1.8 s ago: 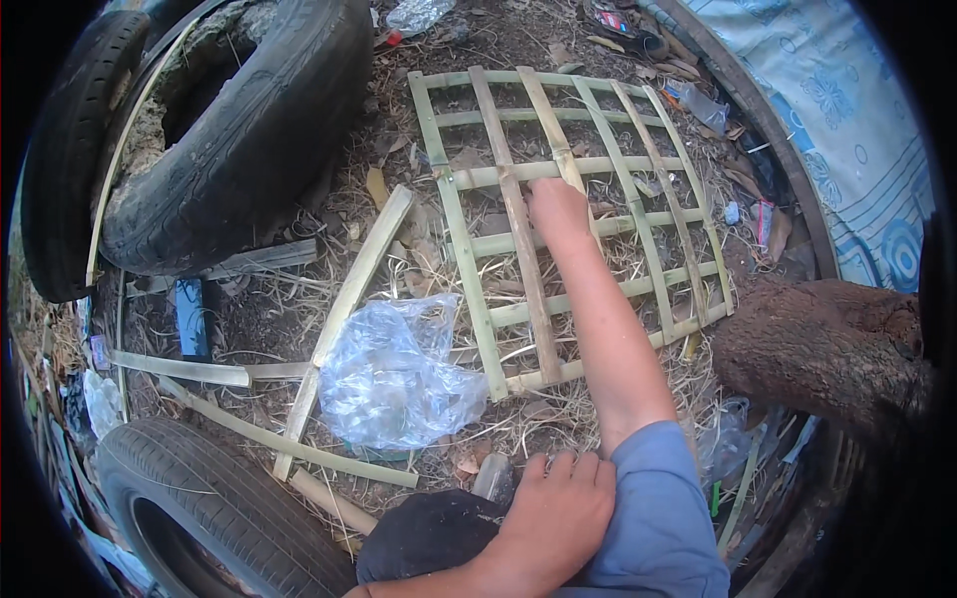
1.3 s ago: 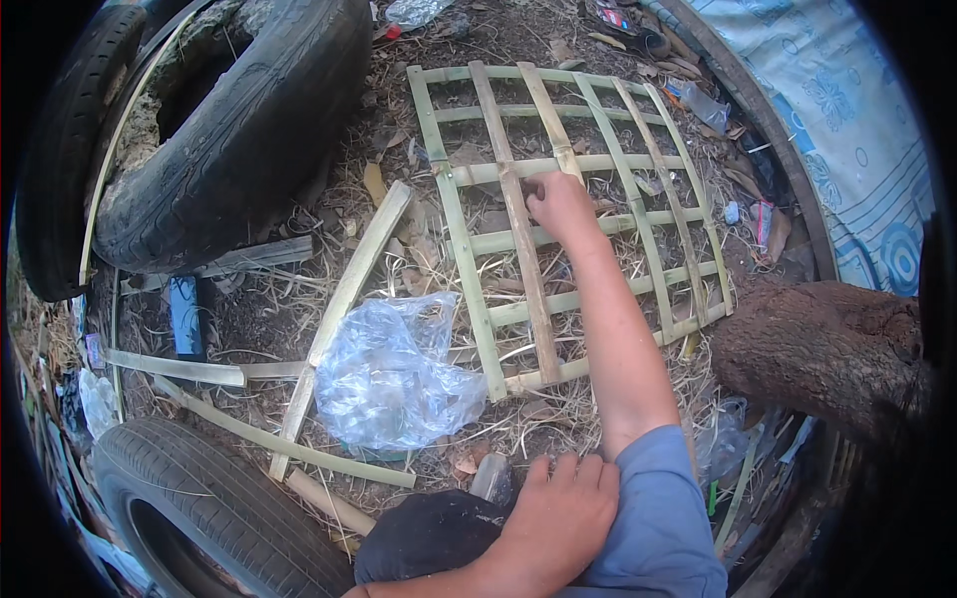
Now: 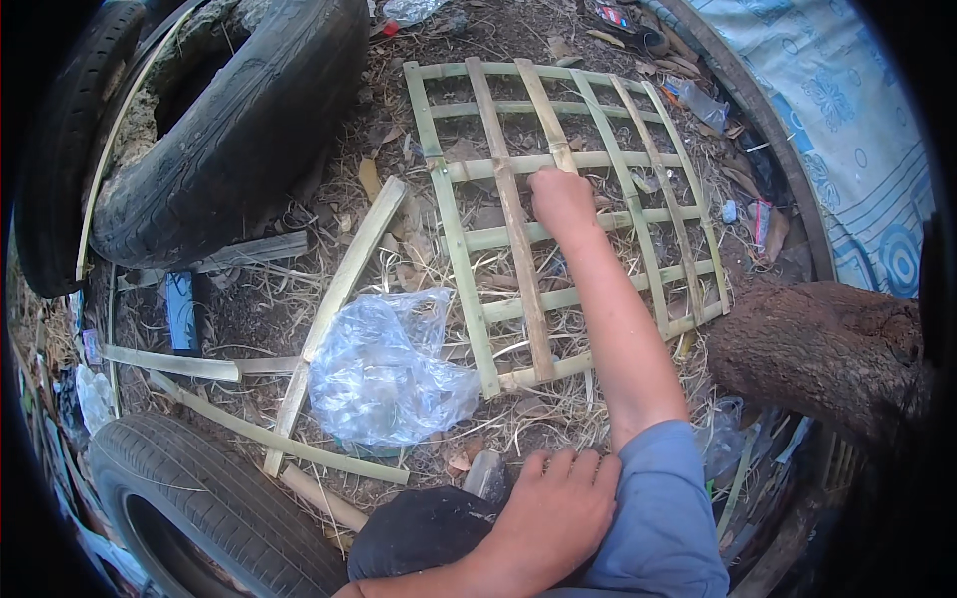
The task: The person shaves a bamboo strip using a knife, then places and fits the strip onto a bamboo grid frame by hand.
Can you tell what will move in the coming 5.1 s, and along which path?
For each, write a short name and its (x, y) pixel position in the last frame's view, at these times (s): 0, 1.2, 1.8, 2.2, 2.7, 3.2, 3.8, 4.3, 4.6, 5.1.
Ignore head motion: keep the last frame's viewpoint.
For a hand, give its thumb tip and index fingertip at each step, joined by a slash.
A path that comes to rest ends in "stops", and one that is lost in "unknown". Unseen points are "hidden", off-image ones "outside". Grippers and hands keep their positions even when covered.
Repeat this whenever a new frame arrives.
left hand: (608, 500)/(601, 477) (604, 460)/(593, 425) (567, 401)/(546, 367) (529, 352)/(528, 316) (539, 351)/(540, 317) (481, 369)/(483, 320) (467, 335)/(428, 294) (515, 348)/(524, 312) (543, 335)/(527, 288) (538, 335)/(527, 287)
right hand: (542, 189)/(539, 190) (629, 468)/(634, 454) (614, 462)/(617, 457) (618, 442)/(624, 439) (611, 437)/(615, 429) (607, 433)/(607, 429) (571, 359)/(565, 356) (569, 355)/(563, 361) stops

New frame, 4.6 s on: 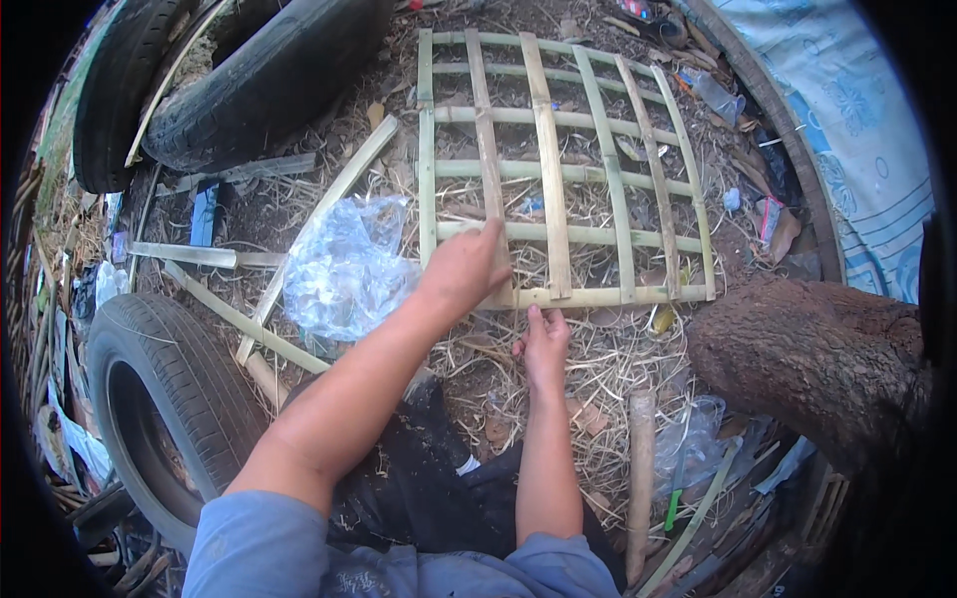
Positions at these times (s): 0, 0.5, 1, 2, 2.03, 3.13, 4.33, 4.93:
left hand: (505, 269)/(494, 222) (502, 271)/(497, 224) (501, 271)/(497, 220) (500, 273)/(498, 223) (499, 272)/(499, 221) (519, 363)/(525, 337) (477, 305)/(512, 244) (481, 304)/(513, 249)
right hand: (532, 302)/(527, 306) (531, 304)/(525, 307) (530, 304)/(524, 308) (547, 326)/(548, 323) (547, 327)/(548, 326) (545, 333)/(554, 341) (509, 297)/(513, 293) (508, 298)/(512, 294)

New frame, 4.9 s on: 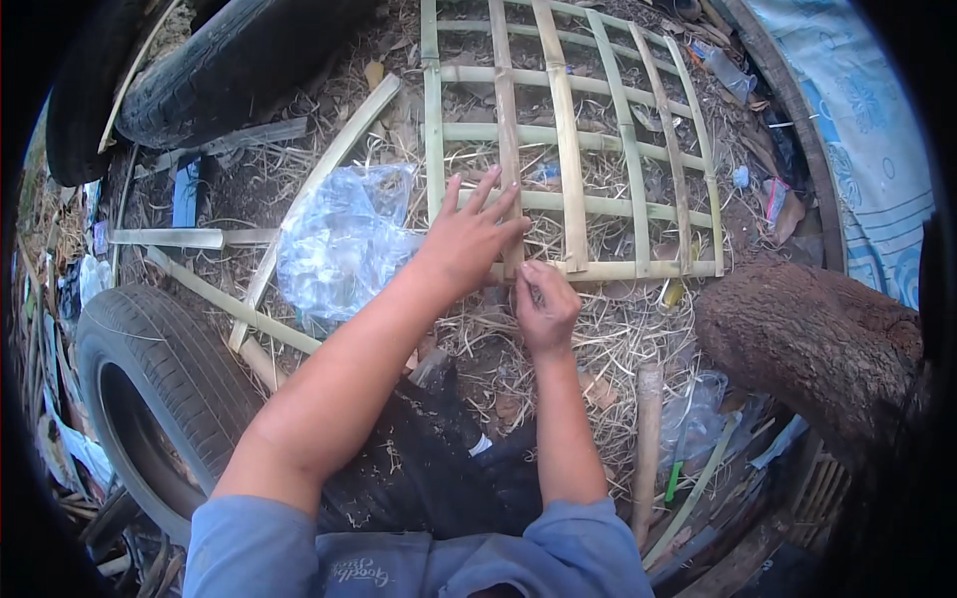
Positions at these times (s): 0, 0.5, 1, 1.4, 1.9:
left hand: (489, 278)/(524, 220) (504, 286)/(521, 253) (508, 280)/(509, 265) (496, 268)/(502, 257) (497, 272)/(508, 261)
right hand: (519, 272)/(523, 268) (522, 276)/(525, 273) (526, 277)/(528, 275) (515, 274)/(514, 268) (609, 390)/(635, 368)

